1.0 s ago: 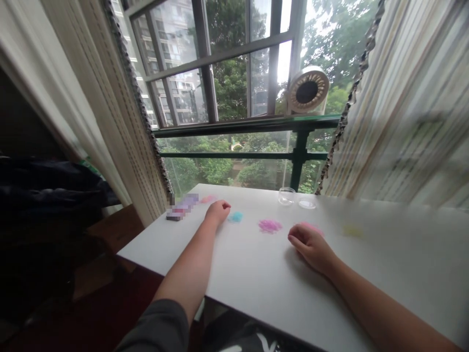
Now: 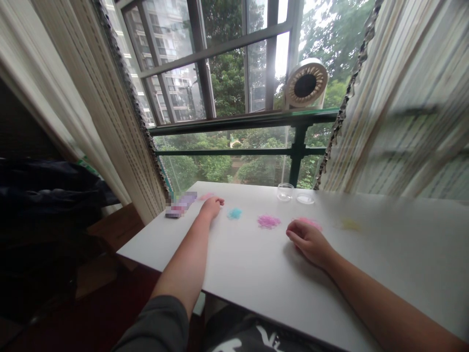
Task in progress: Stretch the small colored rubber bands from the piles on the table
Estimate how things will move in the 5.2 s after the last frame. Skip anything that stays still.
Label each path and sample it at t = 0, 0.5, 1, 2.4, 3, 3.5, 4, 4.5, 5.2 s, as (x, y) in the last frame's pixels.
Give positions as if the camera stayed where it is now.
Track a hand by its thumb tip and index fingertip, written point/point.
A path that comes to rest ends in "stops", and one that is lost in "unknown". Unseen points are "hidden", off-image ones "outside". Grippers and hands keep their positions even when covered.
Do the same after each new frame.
small pink rubber band: hidden hidden hidden (245, 191) (290, 221) (288, 222) stops
left hand: (217, 204)/(223, 203) (207, 201)/(209, 196) (209, 197)/(210, 197) (243, 192)/(244, 192) (289, 223)/(290, 220) (288, 225)/(287, 221) (286, 225)/(287, 222) (284, 226)/(290, 218) (287, 228)/(291, 227)
right hand: (287, 235)/(290, 237) (287, 235)/(290, 239) (286, 236)/(289, 239) (286, 235)/(288, 237) (290, 225)/(291, 223) (290, 226)/(291, 226) (292, 227)/(292, 229) stops

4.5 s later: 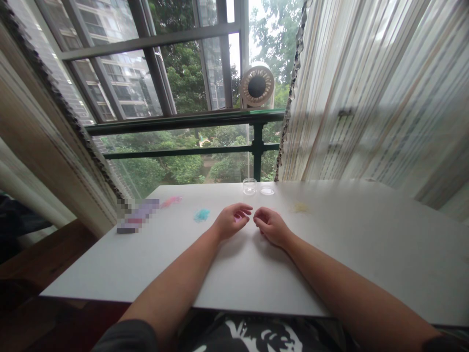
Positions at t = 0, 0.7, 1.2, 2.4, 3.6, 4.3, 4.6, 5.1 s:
left hand: (248, 219)/(253, 211) (251, 220)/(254, 219) (251, 219)/(251, 218) (249, 219)/(250, 218) (245, 219)/(246, 219) (196, 209)/(197, 209) (196, 213)/(197, 212) (199, 215)/(201, 213)

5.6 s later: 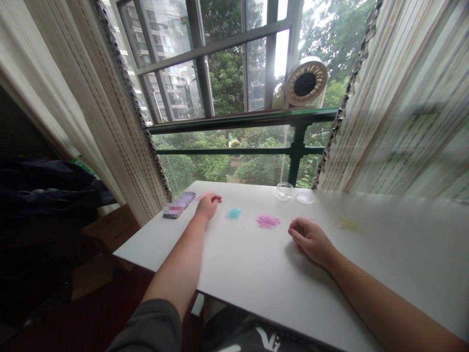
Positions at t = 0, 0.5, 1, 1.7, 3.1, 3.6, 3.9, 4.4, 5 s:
small pink rubber band: hidden hidden hidden (207, 195) (283, 225) (284, 225) (284, 227) (285, 228) (287, 230)
left hand: (216, 201)/(220, 199) (204, 194)/(206, 192) (209, 200)/(211, 197) (206, 198)/(208, 197) (282, 227)/(282, 225) (282, 228)/(282, 226) (282, 228)/(281, 226) (283, 231)/(284, 225) (287, 233)/(285, 229)
right hand: (290, 232)/(293, 236) (288, 234)/(291, 238) (287, 235)/(291, 239) (287, 235)/(291, 239) (289, 231)/(287, 222) (289, 230)/(287, 227) (289, 230)/(287, 229) (290, 229)/(290, 231) (291, 229)/(292, 233)

